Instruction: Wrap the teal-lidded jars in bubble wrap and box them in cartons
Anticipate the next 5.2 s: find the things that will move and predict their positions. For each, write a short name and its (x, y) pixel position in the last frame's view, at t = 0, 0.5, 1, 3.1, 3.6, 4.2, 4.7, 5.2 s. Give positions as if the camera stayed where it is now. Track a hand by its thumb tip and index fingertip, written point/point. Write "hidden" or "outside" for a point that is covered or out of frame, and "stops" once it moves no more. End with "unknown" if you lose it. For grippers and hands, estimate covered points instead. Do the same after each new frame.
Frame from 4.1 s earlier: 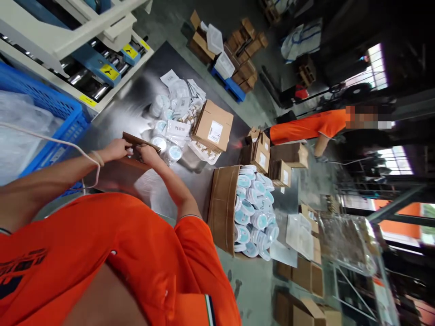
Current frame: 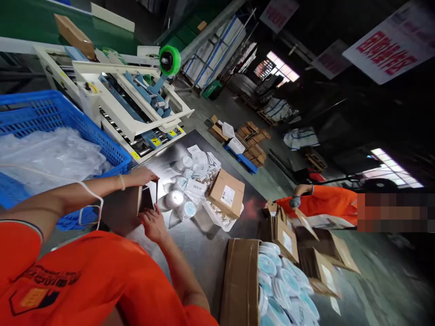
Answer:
small brown carton: (144, 198) (157, 189) (157, 196) (155, 204) (157, 206) (158, 209) stops
bubble-wrapped jars: hidden hidden hidden (158, 202) (160, 210) stops
left hand: (155, 176)/(151, 178) (166, 185)/(162, 181) (155, 196)/(155, 195) (154, 212)/(164, 195) (154, 213)/(157, 213) (154, 214)/(149, 214) (154, 216)/(150, 217) (158, 216)/(156, 210)
right hand: (143, 219)/(137, 216) (139, 202)/(143, 198) (165, 199)/(162, 194) (153, 218)/(161, 205) (217, 213)/(216, 213) (176, 210)/(174, 204) (196, 191)/(193, 184) unknown

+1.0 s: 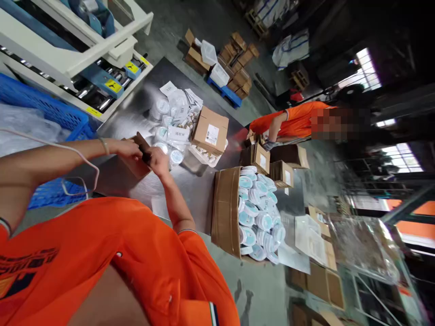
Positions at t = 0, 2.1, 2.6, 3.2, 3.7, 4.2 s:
small brown carton: (139, 154) (140, 162) (143, 164) (145, 166) stops
bubble-wrapped jars: hidden (142, 160) (147, 167) stops
left hand: (136, 155)/(136, 154) (141, 170)/(146, 151) (141, 171)/(145, 170) (141, 172)/(137, 173) (143, 174)/(139, 176) (146, 172)/(142, 168)
right hand: (147, 155)/(143, 151) (141, 175)/(145, 162) (204, 154)/(203, 154) (162, 162)/(158, 157) (180, 139)/(175, 132) unknown

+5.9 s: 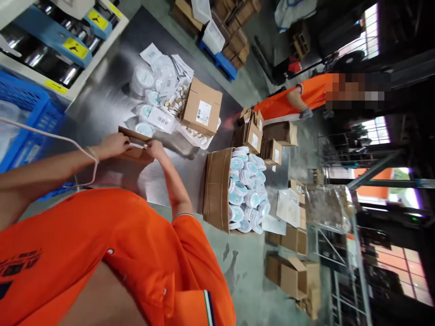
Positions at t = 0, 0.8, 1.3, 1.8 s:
small brown carton: (135, 147) (119, 148) (101, 92) (78, 25)
left hand: (136, 147)/(128, 145) (111, 156)/(119, 138) (96, 141)/(97, 116) (98, 146)/(99, 126)
right hand: (145, 147)/(145, 148) (122, 160)/(130, 143) unknown

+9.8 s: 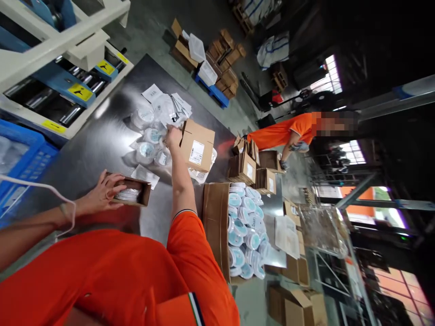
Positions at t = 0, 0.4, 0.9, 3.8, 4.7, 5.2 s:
small brown carton: (197, 146) (197, 146) (197, 146) hidden (116, 193) (105, 210)
clear packet with white label: (145, 176) (134, 176) (120, 188) hidden hidden hidden
left hand: (119, 199)/(124, 190) (109, 178)/(103, 172) (108, 176)/(104, 168) (86, 177)/(83, 146) (94, 194)/(84, 198) (120, 187)/(118, 189)
right hand: (170, 132)/(167, 130) (154, 173)/(152, 177) (139, 184)/(138, 182) unknown

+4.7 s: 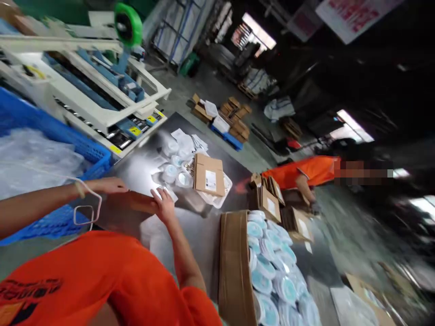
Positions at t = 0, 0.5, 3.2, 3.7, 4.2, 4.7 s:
small brown carton: (141, 202) (128, 217) (135, 203) (149, 187) stops
bubble-wrapped jars: hidden hidden (137, 185) (151, 188) (148, 193) (146, 194)
left hand: (131, 192)/(122, 196) (148, 193)/(146, 194) (143, 192)/(143, 174) (141, 193)/(147, 192) (141, 196)/(144, 194) (139, 198)/(141, 195)
right hand: (152, 202)/(149, 192) (130, 233)/(128, 237) (143, 195)/(149, 180) (181, 173)/(180, 170) (200, 171)/(197, 167) (191, 163)/(192, 158)

